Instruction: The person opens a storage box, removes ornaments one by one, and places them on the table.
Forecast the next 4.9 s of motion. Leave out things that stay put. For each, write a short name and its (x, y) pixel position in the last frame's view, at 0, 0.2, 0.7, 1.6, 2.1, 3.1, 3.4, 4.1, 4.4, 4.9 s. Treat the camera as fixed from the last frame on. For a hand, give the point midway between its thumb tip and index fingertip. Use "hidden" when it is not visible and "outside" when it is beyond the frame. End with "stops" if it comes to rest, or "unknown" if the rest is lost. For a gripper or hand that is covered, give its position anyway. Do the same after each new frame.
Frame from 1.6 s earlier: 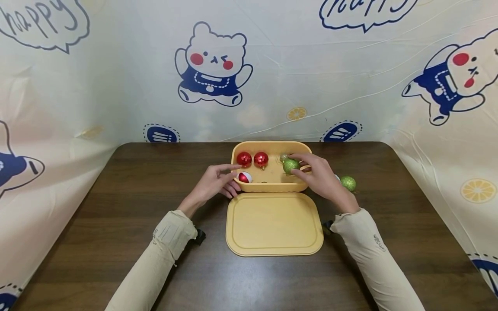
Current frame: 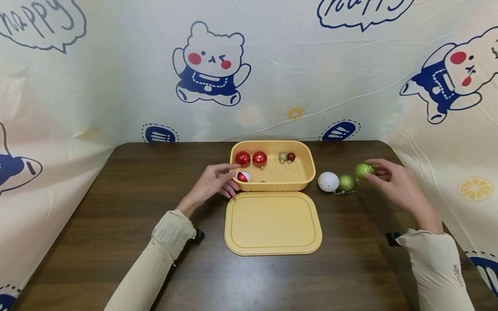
green glitter ball ornament: (364, 171) (367, 177) (362, 184) (358, 184) stops
right hand: (359, 169) (361, 174) (355, 181) (351, 181) (355, 177) (338, 169) (320, 167) (272, 168) (262, 168) (246, 170)

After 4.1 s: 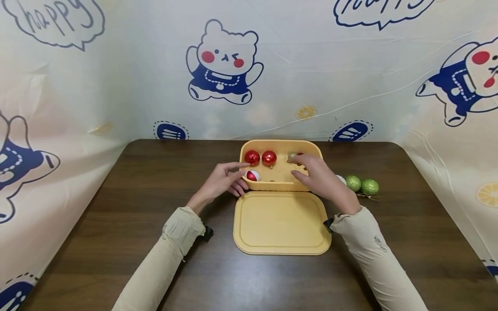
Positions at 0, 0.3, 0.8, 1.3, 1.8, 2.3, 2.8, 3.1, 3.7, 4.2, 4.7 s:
red and white ball ornament: (253, 176) (253, 176) (253, 176) (250, 175) (254, 175) (256, 175) (257, 174) (258, 173) (267, 168) (271, 167) (276, 164)
right hand: (283, 167) (272, 168) (256, 169) (241, 172) (243, 173) (245, 173) (245, 172) (248, 171) (258, 163) (263, 163) (269, 162)

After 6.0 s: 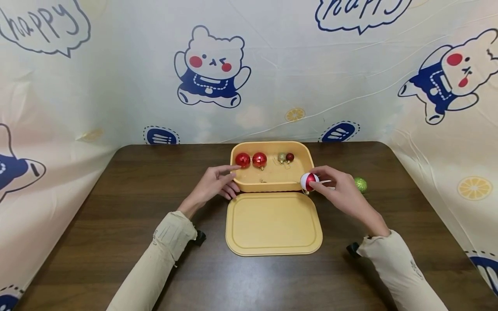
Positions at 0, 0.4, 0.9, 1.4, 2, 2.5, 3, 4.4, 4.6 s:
red and white ball ornament: (310, 182) (323, 192) (328, 201) (330, 202) (330, 202) (325, 206) (334, 201) stops
right hand: (303, 179) (316, 189) (319, 199) (326, 200) (326, 199) (322, 201) (328, 197) (328, 182) (312, 173)

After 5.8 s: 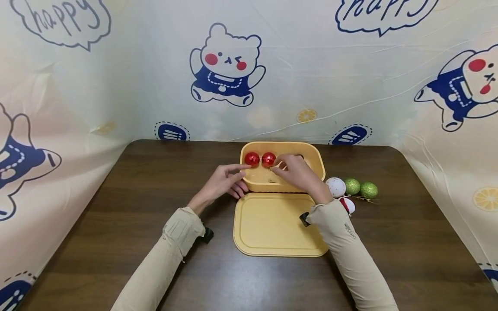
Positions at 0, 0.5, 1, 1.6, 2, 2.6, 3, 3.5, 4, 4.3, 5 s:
small gold ornament: (272, 181) hidden hidden (270, 177) (273, 170) (280, 164) (281, 164) (284, 163) (290, 166) (298, 169) (321, 179)
right hand: (265, 168) (259, 175) (258, 181) (261, 177) (267, 169) (274, 162) (273, 161) (275, 161) (281, 163) (289, 165) (313, 177)

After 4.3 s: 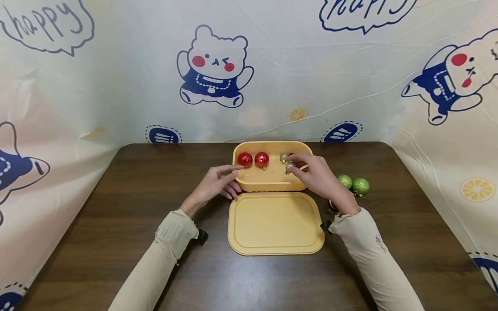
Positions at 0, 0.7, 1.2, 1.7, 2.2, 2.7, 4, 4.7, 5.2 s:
small gold ornament: (289, 168) (312, 177) (337, 180) (354, 190) (350, 199) (347, 202) (340, 199) stops
right hand: (280, 165) (304, 175) (330, 176) (346, 187) (342, 196) (339, 197) (322, 173) (277, 160) (261, 156)

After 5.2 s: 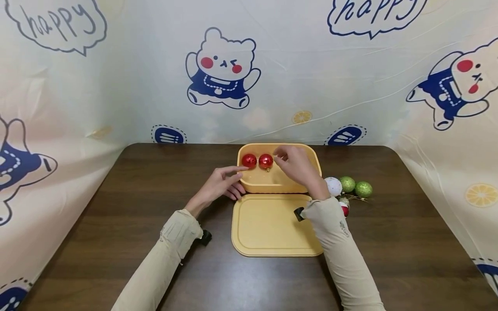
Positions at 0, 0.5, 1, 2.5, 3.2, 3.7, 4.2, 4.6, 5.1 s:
shiny red ball ornament: (265, 162) (265, 162) (266, 162) (271, 158) (273, 153) (279, 161) (288, 163) (298, 167) (314, 173)
right hand: (267, 157) (258, 156) (256, 162) (259, 156) (261, 151) (268, 160) (276, 163) (286, 166) (304, 173)

